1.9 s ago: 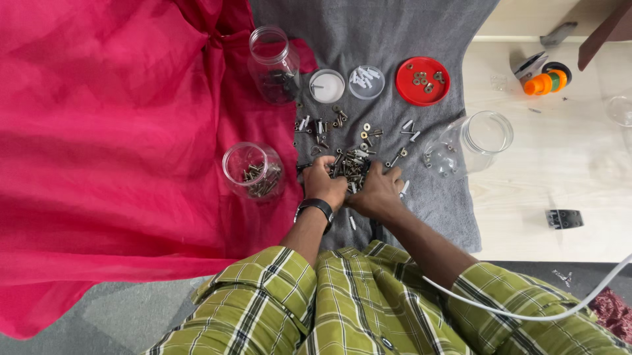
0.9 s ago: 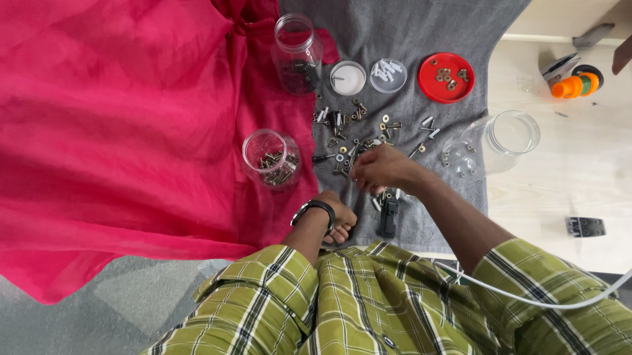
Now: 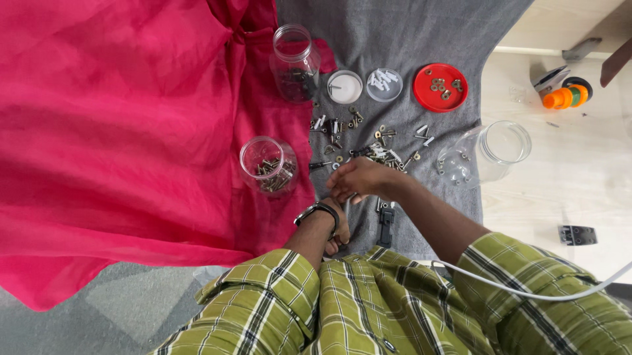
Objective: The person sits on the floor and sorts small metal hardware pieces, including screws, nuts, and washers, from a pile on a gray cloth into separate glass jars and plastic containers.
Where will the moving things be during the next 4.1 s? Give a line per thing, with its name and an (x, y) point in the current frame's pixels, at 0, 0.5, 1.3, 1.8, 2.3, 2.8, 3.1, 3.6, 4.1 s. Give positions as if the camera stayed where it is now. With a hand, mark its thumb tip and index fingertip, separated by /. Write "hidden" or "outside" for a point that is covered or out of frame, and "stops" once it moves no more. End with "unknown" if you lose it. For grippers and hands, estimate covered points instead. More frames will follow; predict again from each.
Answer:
pile of mixed screws, nuts and washers: (377, 158) (364, 160) (363, 160) (367, 162) (368, 164) (381, 168) (387, 172) stops
small bunch of metal screws: hidden hidden hidden hidden hidden (362, 166) (363, 162) (364, 161) (354, 155)
left hand: (346, 241)/(339, 241) (344, 243)/(338, 246) (340, 243)/(334, 246) (341, 241)/(337, 244) (340, 239)/(337, 243) (366, 181)/(357, 159) (359, 166)/(358, 160) (360, 157)/(358, 156) (350, 152)/(350, 152)
right hand: (340, 187)/(331, 190) (364, 179)/(355, 186) (354, 183)/(347, 148) (372, 183)/(359, 155) (382, 181)/(377, 160) (372, 167)/(370, 163) (376, 171)/(369, 156) (373, 165)/(370, 156) (359, 158)/(354, 157)

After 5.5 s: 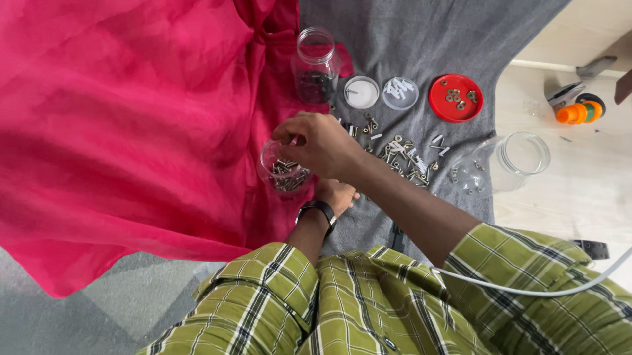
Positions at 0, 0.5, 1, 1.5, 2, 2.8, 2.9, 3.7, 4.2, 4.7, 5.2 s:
pile of mixed screws, nuts and washers: (401, 163) (401, 162) (411, 166) (392, 179) stops
small black plastic piece: hidden hidden hidden (364, 155) (366, 148) (348, 113) (339, 85) hidden hidden hidden hidden
left hand: (358, 179)/(355, 178) (351, 184)/(342, 176) (353, 181)/(339, 172) (362, 168)/(357, 154) (362, 157)/(359, 155) (348, 181)/(350, 179) (353, 180)/(352, 179) (354, 182)/(352, 180) (363, 187)/(358, 172) (365, 187)/(356, 164) (360, 184)/(357, 178)
right hand: (279, 151)/(277, 138) (360, 181)/(354, 151) (376, 176)/(377, 164) (371, 159)/(368, 153) (374, 152)/(374, 150) (358, 111)/(364, 119) (348, 84)/(356, 92) (340, 90)/(336, 86) (362, 180)/(356, 177) (368, 177)/(353, 165) (363, 180)/(357, 173)

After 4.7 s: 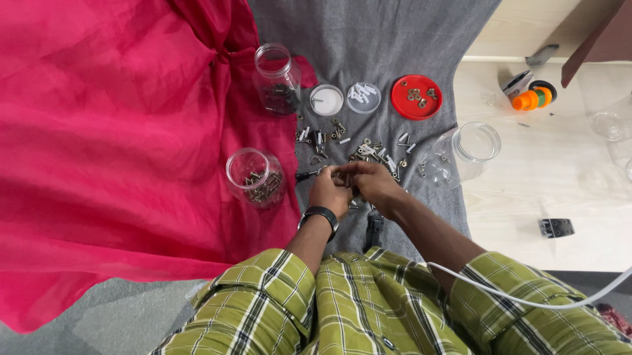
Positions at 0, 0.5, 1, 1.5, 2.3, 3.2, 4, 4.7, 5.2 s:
left hand: (350, 191)/(339, 170) (346, 189)/(342, 184) (350, 181)/(348, 173) (340, 165)/(342, 166) (339, 187)/(323, 173) (344, 191)/(343, 181) (348, 177)/(350, 167) (353, 182)/(353, 171) (356, 185)/(355, 178)
right hand: (352, 181)/(337, 172) (348, 185)/(341, 179) (354, 172)/(355, 165) (348, 171)/(347, 171) (264, 160)/(261, 154) (348, 190)/(345, 184) (355, 168)/(353, 178) (357, 177)/(357, 166) (362, 177)/(355, 180)

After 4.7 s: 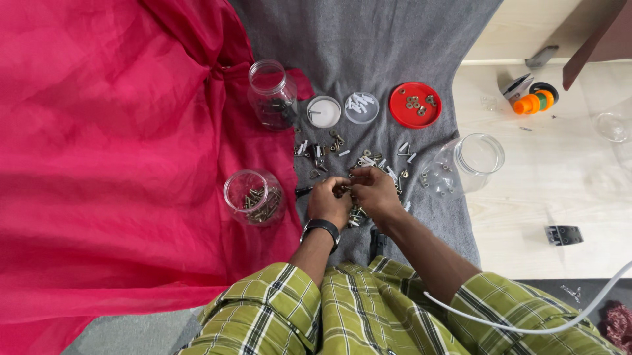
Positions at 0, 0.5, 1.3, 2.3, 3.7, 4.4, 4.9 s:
left hand: (348, 193)/(348, 183) (352, 197)/(350, 189) (349, 197)/(344, 190) (349, 202)/(339, 193) (343, 197)/(342, 190) (351, 187)/(347, 188) (350, 187)/(351, 182)
right hand: (352, 188)/(352, 176) (357, 187)/(351, 191) (356, 188)/(358, 182) (248, 195)/(241, 187) (349, 199)/(345, 189) (350, 191)/(345, 190) (355, 184)/(353, 181)

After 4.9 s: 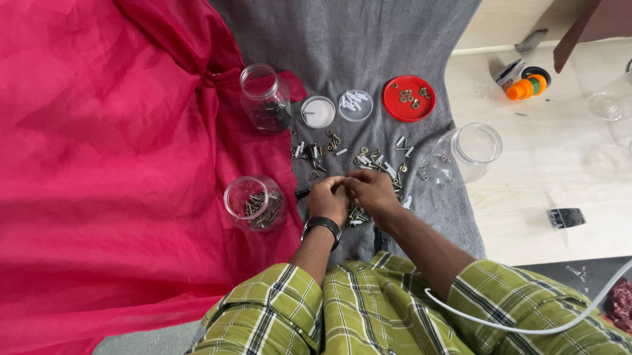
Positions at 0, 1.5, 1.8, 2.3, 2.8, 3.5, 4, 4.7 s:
pile of mixed screws, nuts and washers: (370, 185) (370, 185) (370, 185) (370, 185) (370, 185) (355, 193) (351, 198) (354, 198)
left hand: (343, 186)/(344, 181) (348, 187)/(346, 179) (342, 187)/(343, 176) (329, 180)/(326, 179) (326, 191)/(326, 191) (328, 195)/(327, 193) (327, 191)/(326, 190) (338, 195)/(337, 183)
right hand: (348, 183)/(345, 179) (351, 181)/(349, 183) (356, 172)/(353, 170) (350, 165)/(349, 166) (354, 129)/(351, 131) (340, 187)/(328, 173) (353, 200)/(350, 188) (340, 185)/(341, 179)

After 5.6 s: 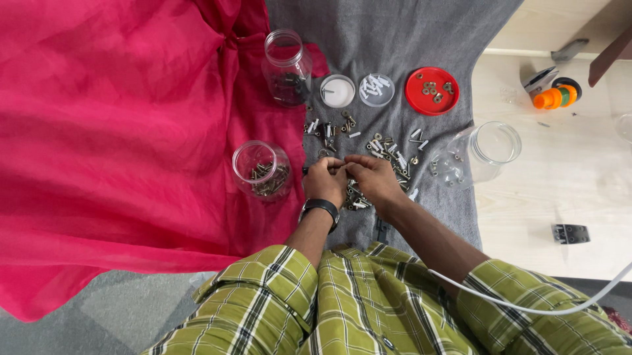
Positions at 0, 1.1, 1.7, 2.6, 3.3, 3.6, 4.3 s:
small bunch of metal screws: (343, 168) (350, 174) (352, 176) (351, 174) (288, 146) hidden hidden
left hand: (347, 166)/(341, 165) (352, 176)/(348, 172) (351, 174)/(354, 173) (350, 173)/(353, 173) (354, 189)/(342, 177) (352, 208)/(333, 178) (348, 192)/(338, 177)
right hand: (349, 166)/(345, 161) (357, 172)/(357, 168) (362, 172)/(363, 167) (353, 175)/(356, 170) (276, 155)/(272, 143) (305, 146)/(303, 139) (350, 184)/(346, 180)

